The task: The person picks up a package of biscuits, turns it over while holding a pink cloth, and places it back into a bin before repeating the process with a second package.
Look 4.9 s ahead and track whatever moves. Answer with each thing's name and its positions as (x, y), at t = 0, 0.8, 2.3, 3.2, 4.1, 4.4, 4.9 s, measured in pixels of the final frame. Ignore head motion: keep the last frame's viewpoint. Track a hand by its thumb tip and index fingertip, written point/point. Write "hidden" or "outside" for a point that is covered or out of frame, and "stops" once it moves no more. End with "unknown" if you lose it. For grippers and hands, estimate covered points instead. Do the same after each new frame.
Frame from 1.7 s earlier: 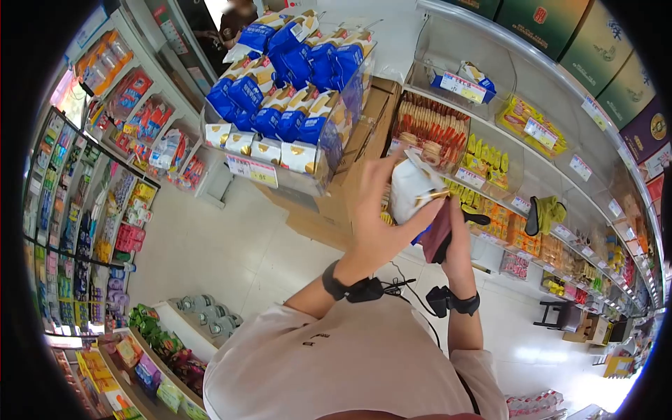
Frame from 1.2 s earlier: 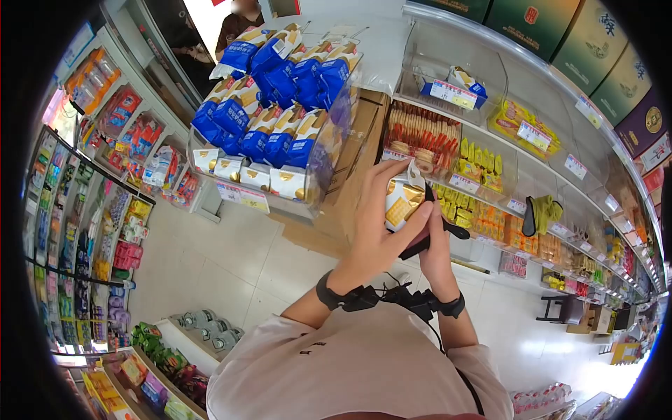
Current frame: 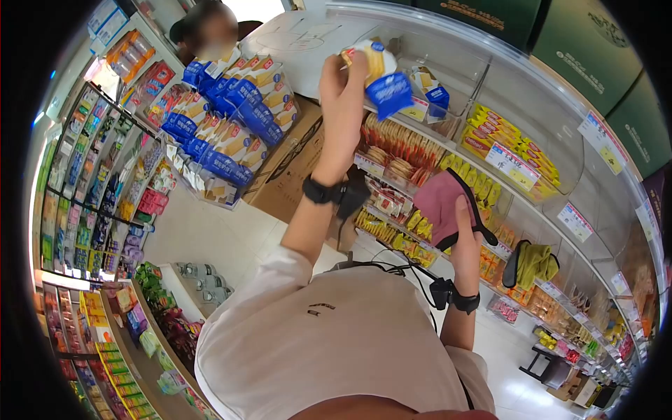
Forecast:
blue and white biscuit package: (380, 78) (408, 78) stops
blue and white biscuit package: (257, 92) (257, 92) (370, 124) (365, 107) (350, 117) (354, 127) (362, 135)
pink cloth with black trim: (447, 208) (426, 200) (413, 154) (402, 136) (405, 153) (433, 115) (372, 137)
left hand: (361, 57)/(365, 63) (395, 61)/(388, 62) (322, 121)/(322, 107) (323, 115)/(317, 86) (321, 128)/(307, 89) (337, 138)/(327, 93) (351, 146)/(344, 109)
right hand: (456, 203)/(457, 191) (437, 192)/(434, 192) (409, 150)/(406, 145) (393, 118)/(407, 107) (390, 138)/(400, 132) (435, 121)/(452, 106) (361, 135)/(372, 115)

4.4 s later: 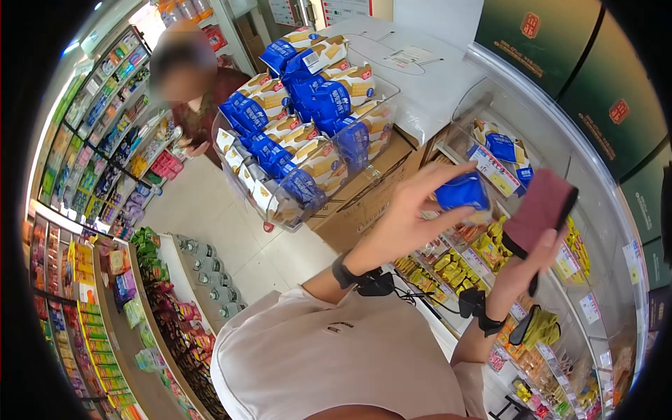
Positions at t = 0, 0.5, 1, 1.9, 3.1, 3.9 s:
blue and white biscuit package: (465, 195) (467, 204) (471, 213) (452, 202) (462, 206) (449, 196)
pink cloth with black trim: (540, 215) (492, 222) (497, 229) (478, 218) (493, 223) (478, 251)
left hand: (464, 214)/(471, 165) (474, 226)/(476, 185) (481, 223)/(467, 192) (468, 209)/(456, 176) (476, 193)/(473, 171) (424, 175)/(448, 174)
right hand: (545, 227)/(553, 209) (485, 218)/(495, 198) (489, 216)/(492, 212) (493, 224)/(479, 207) (487, 230)/(489, 210) (460, 239)/(468, 245)

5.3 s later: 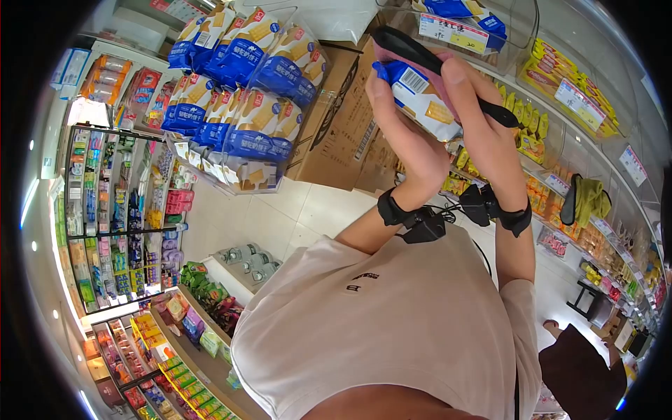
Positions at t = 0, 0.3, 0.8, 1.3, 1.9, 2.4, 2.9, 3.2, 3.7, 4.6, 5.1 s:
blue and white biscuit package: (420, 100) (418, 99) (422, 104) (408, 78) (414, 76) (443, 70) (434, 76) (468, 65) (490, 84) outside outside
pink cloth with black trim: (430, 69) (427, 68) (419, 66) (445, 96) (486, 94) (475, 44) (487, 102) (538, 98) (561, 125) (532, 132) (535, 135)
left hand: (372, 87)/(392, 59) (373, 85)/(389, 57) (389, 84)/(405, 58) (403, 60)/(383, 34) (400, 53)/(406, 39) (440, 62)/(433, 43) (408, 58)/(414, 48) (453, 71)/(431, 49) (469, 90)/(447, 59) (404, 2)/outside outside
right hand: (451, 67)/(426, 58) (443, 68)/(418, 57) (436, 67)/(418, 57) (444, 74)/(429, 79) (446, 95)/(469, 103) (464, 68)/(456, 63) (444, 140)/(472, 90) (503, 105)/(522, 89) (532, 131)/(556, 109) (519, 132)/(524, 128) (528, 134)/(527, 127)

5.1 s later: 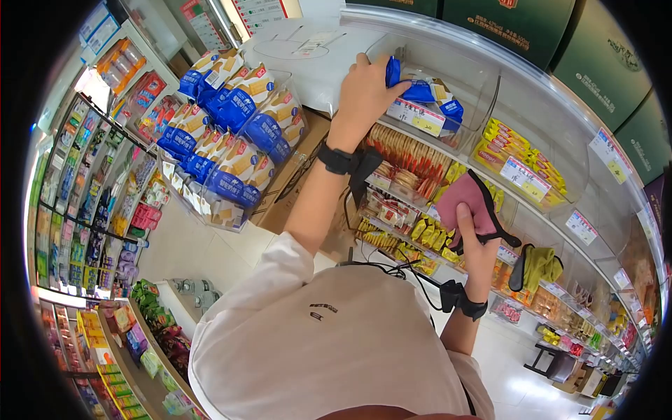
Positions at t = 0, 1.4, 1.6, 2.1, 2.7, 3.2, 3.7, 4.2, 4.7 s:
blue and white biscuit package: (394, 73) (385, 85) stops
blue and white biscuit package: (244, 98) (243, 87) (225, 78) (392, 153) (372, 130) (392, 155) (382, 139) (406, 156) (395, 167)
pink cloth with black trim: (468, 208) (427, 202) (428, 195) (474, 153) (452, 180) (440, 159) (486, 162) (453, 160) (411, 162)
left hand: (406, 81)/(389, 59) (247, 96)/(222, 85) (242, 83)/(212, 76) (371, 138)/(388, 121) (327, 121)/(374, 109) (365, 145)/(386, 122) (348, 127)/(360, 103) (419, 186)/(399, 126) (413, 184)/(399, 126)
right hand: (460, 207)/(463, 201) (427, 206)/(425, 192) (430, 195)/(432, 182) (454, 157)/(468, 139) (482, 185)/(475, 174) (426, 169)/(446, 131) (506, 180)/(489, 174) (446, 170)/(464, 130) (402, 186)/(402, 147)

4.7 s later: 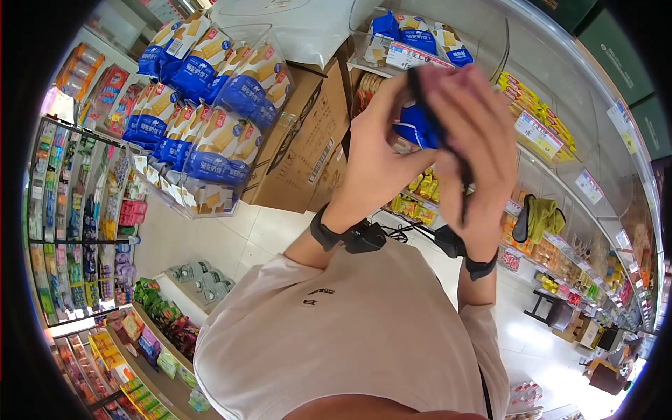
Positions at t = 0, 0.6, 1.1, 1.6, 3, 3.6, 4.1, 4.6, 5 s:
blue and white biscuit package: (418, 124) (458, 110) (462, 154) (428, 100) (429, 99) (437, 107) (427, 117) (428, 117) (434, 103)
pink cloth with black trim: (446, 121) (506, 115) (514, 130) (463, 110) (494, 125) (490, 137) (461, 118) (461, 119) (470, 143)
left hand: (442, 145)/(422, 76) (457, 127)/(439, 86) (457, 174)/(457, 137) (442, 117)/(431, 86) (441, 113)/(427, 86) (456, 134)/(426, 82) (446, 142)/(424, 90) (440, 149)/(427, 95) (435, 131)/(416, 80)
right hand: (434, 149)/(437, 102) (525, 114)/(502, 117) (517, 115)/(513, 113) (460, 123)/(473, 90) (502, 127)/(498, 117) (479, 128)/(479, 115) (451, 147)/(463, 97) (436, 145)/(456, 106) (462, 135)/(470, 121)

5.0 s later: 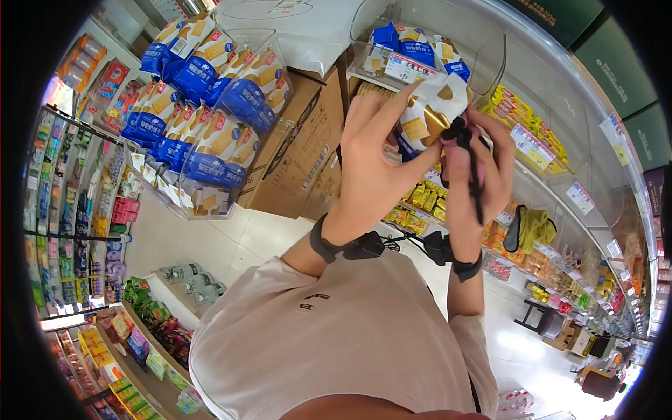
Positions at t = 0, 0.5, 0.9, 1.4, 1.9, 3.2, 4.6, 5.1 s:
blue and white biscuit package: (430, 115) (444, 125) (442, 134) (445, 111) (447, 111) (459, 127) (433, 152) (435, 158)
pink cloth with black trim: (464, 155) (507, 156) (488, 137) (475, 154) (471, 144) (492, 116) (466, 143) (467, 144)
left hand: (430, 142)/(415, 92) (452, 152)/(444, 109) (449, 155)/(441, 107) (451, 135)/(423, 87) (449, 132)/(436, 93) (453, 132)/(449, 93) (455, 165)/(449, 112) (458, 173)/(457, 122)
right hand: (457, 148)/(465, 134) (525, 160)/(521, 127) (492, 136)/(499, 111) (475, 155)/(472, 128) (454, 152)/(474, 115) (491, 113)/(490, 80) (470, 145)/(463, 122) (462, 154)/(458, 128)

